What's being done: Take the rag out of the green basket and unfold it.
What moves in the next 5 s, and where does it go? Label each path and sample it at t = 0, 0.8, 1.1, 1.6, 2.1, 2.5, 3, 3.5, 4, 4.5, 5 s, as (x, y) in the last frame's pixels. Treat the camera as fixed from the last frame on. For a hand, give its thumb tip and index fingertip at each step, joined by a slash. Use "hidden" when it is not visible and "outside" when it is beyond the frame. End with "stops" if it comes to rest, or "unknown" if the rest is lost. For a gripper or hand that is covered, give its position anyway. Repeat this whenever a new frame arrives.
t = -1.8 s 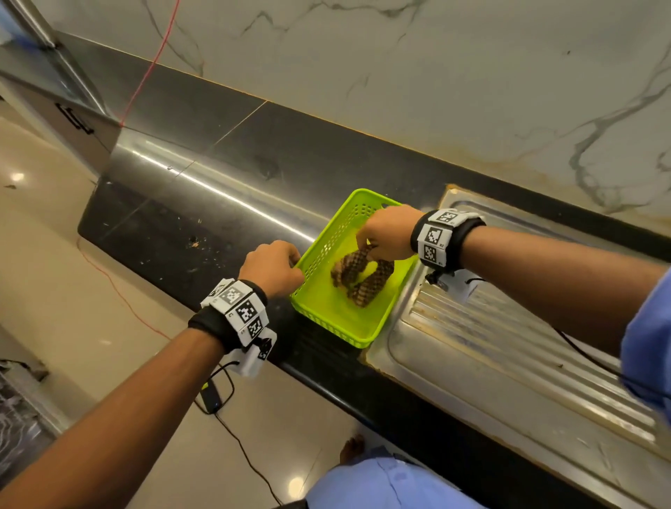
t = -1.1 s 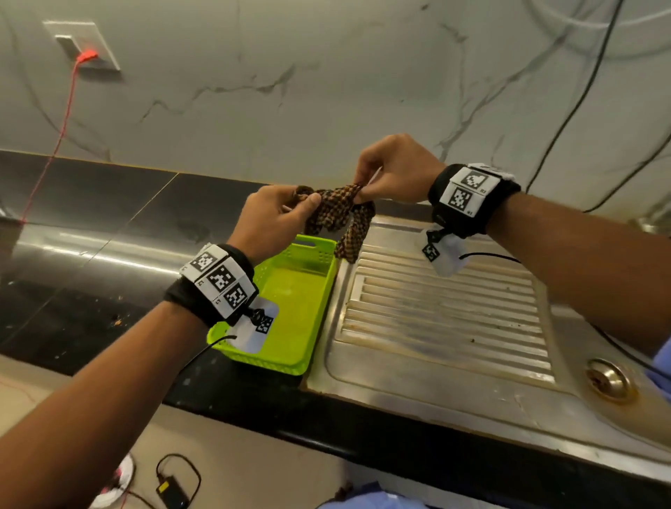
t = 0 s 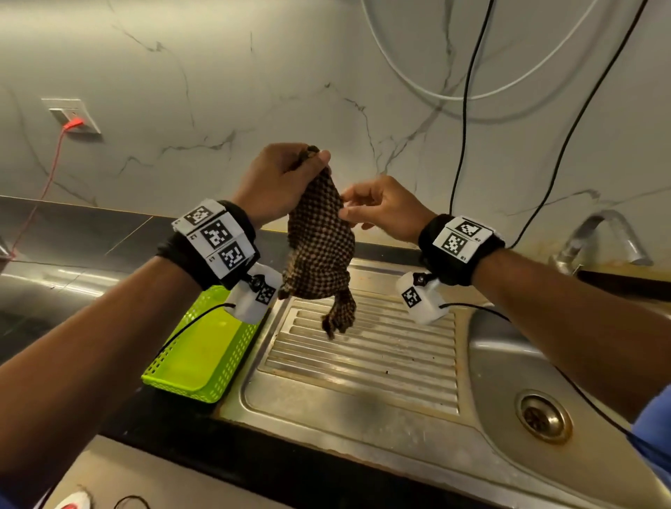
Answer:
brown checkered rag: (320, 241) (312, 230) (295, 231) (293, 227) (297, 236) (308, 235) (328, 270) (329, 270) (317, 283) (318, 291) (302, 296)
left hand: (327, 150)/(327, 175) (291, 164)/(296, 174) (271, 154)/(276, 166) (227, 147)/(231, 162) (222, 156)/(226, 166) (224, 156)/(233, 163) (272, 183)/(274, 190) (313, 205)/(317, 211) (325, 222)/(327, 217) (322, 230)/(327, 225) (319, 230)/(324, 226)
right hand: (341, 209)/(335, 205) (330, 187)/(329, 206) (316, 182)/(310, 188) (354, 234)/(376, 250) (365, 234)/(369, 237) (403, 251)/(428, 264) (402, 241)/(406, 247) (372, 225)/(372, 210) (345, 247)/(335, 228) (327, 236)/(331, 234) (317, 253)/(322, 246)

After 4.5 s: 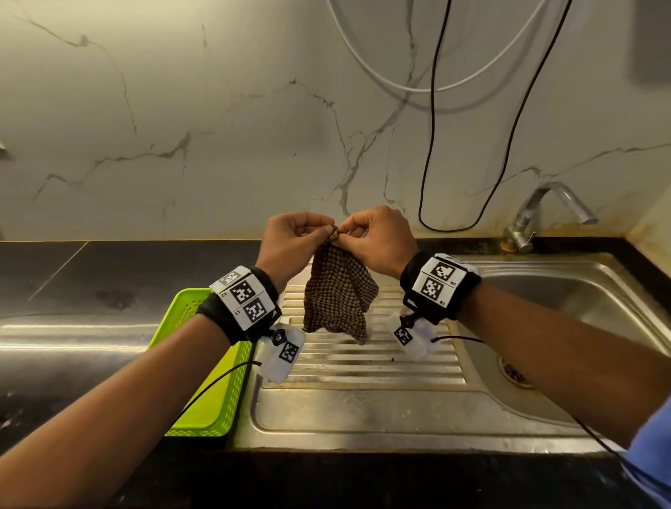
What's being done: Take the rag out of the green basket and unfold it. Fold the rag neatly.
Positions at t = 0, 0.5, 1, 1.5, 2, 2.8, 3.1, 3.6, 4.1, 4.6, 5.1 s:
brown checkered rag: (338, 291) (323, 299) (324, 292) (324, 289) (332, 270) (339, 297) (332, 226) (322, 285) (313, 256) (335, 442) (340, 448)
left hand: (329, 229)/(333, 222) (327, 229)/(332, 224) (293, 234)/(299, 230) (295, 230)/(302, 228) (259, 233)/(274, 224) (264, 246)/(281, 248) (256, 192)/(274, 187) (247, 223)/(263, 225) (234, 263)/(251, 259) outside (257, 459)/(272, 434)
right hand: (333, 234)/(335, 232) (326, 252)/(329, 245) (372, 299)/(379, 296) (396, 280)/(388, 275) (391, 245)/(390, 245) (395, 276)/(392, 272) (388, 179)/(380, 179) (383, 229)/(375, 231) (383, 249)/(372, 248) (416, 469)/(408, 471) (389, 412)/(392, 415)

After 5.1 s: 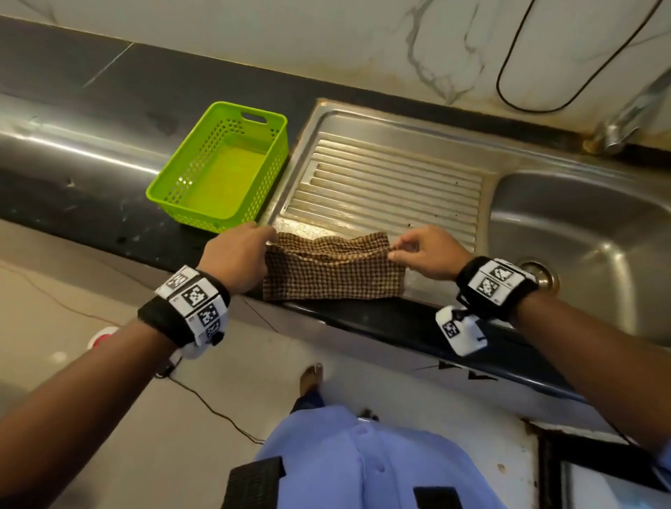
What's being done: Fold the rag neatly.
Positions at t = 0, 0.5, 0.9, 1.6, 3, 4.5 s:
brown checkered rag: (334, 269) (332, 258) (348, 253) (326, 252) (296, 256) (317, 284)
left hand: (261, 252)/(278, 241) (279, 226)/(280, 214) (323, 252)/(328, 239) (301, 251)/(301, 238) (278, 273)/(293, 233) (303, 263)/(300, 255)
right hand: (388, 256)/(391, 259) (379, 227)/(386, 231) (383, 243)/(396, 228) (370, 242)/(375, 227) (306, 252)/(305, 236) (335, 258)/(327, 252)

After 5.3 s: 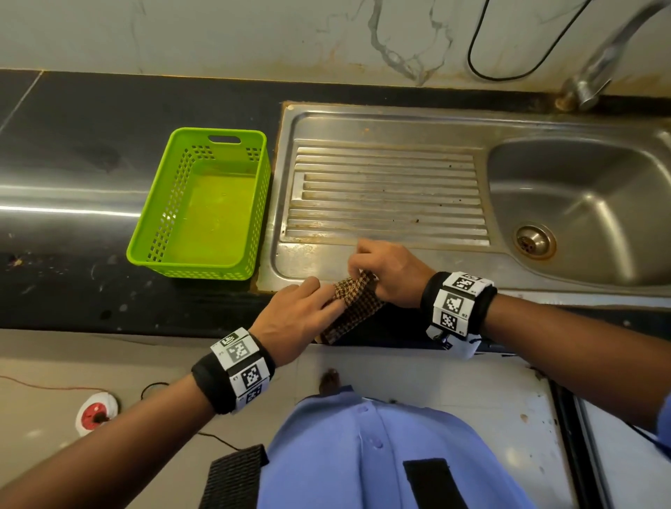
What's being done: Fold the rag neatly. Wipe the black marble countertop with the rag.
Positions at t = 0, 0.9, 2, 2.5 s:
brown checkered rag: (353, 304) (353, 312) (481, 291) outside
left hand: (324, 325)/(336, 307) (341, 319)/(337, 284) (455, 288)/(464, 276) outside
right hand: (373, 284)/(355, 280) (385, 294)/(369, 298) (501, 306)/(502, 291) outside

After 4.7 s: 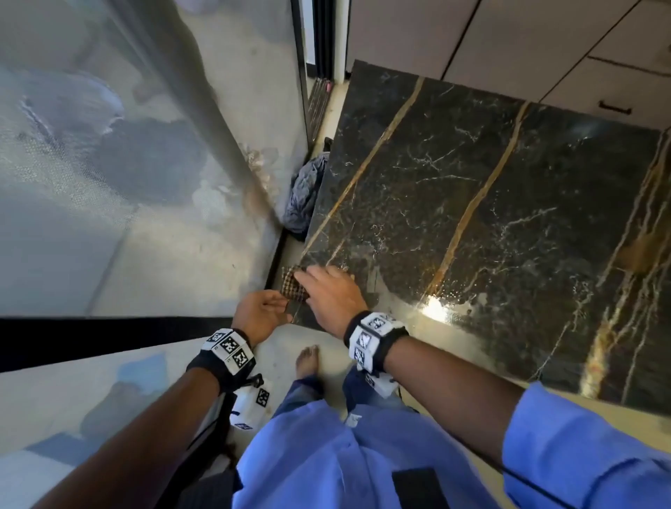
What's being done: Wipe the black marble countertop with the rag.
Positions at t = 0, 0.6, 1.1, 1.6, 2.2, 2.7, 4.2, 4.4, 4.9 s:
brown checkered rag: (296, 283) (293, 273) (291, 286) (373, 271) (324, 247) (324, 199) (348, 152) (331, 147) (352, 120)
left hand: (290, 320)/(285, 303) (284, 321)/(289, 304) (277, 322)/(286, 307) (296, 312)/(287, 285) (306, 309)/(295, 283) (306, 310)/(294, 282) (334, 249)/(340, 212) (337, 235)/(346, 200) (339, 203)/(351, 182)
right hand: (314, 304)/(299, 275) (300, 296)/(303, 269) (295, 306)/(301, 286) (373, 288)/(381, 267) (336, 266)/(331, 250) (338, 211)/(333, 201) (365, 169)/(354, 146) (347, 165)/(336, 142) (367, 139)/(357, 123)

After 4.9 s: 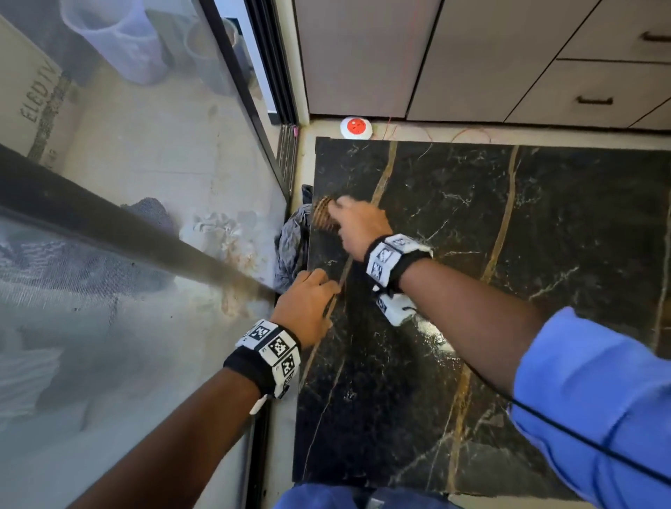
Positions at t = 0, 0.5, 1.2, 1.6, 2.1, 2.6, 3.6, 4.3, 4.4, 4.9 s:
brown checkered rag: (326, 213) (332, 181) (315, 171) (330, 134) (325, 151) (424, 139) (401, 217) (405, 268) (419, 243) (414, 327)
left hand: (330, 319)/(339, 288) (323, 297)/(344, 245) (322, 291)/(352, 218) (324, 276)/(352, 219) (324, 281)/(355, 223) (324, 275)/(366, 217) (320, 290)/(366, 220) (349, 333)/(354, 282) (353, 354)/(355, 297) (373, 409)/(367, 336)
right hand: (347, 232)/(333, 214) (353, 201)/(337, 176) (341, 182)/(317, 156) (349, 154)/(336, 132) (351, 170)/(329, 136) (429, 168)/(432, 132) (420, 239)/(411, 203) (428, 279)/(411, 255) (436, 257)/(424, 236) (437, 336)/(418, 316)

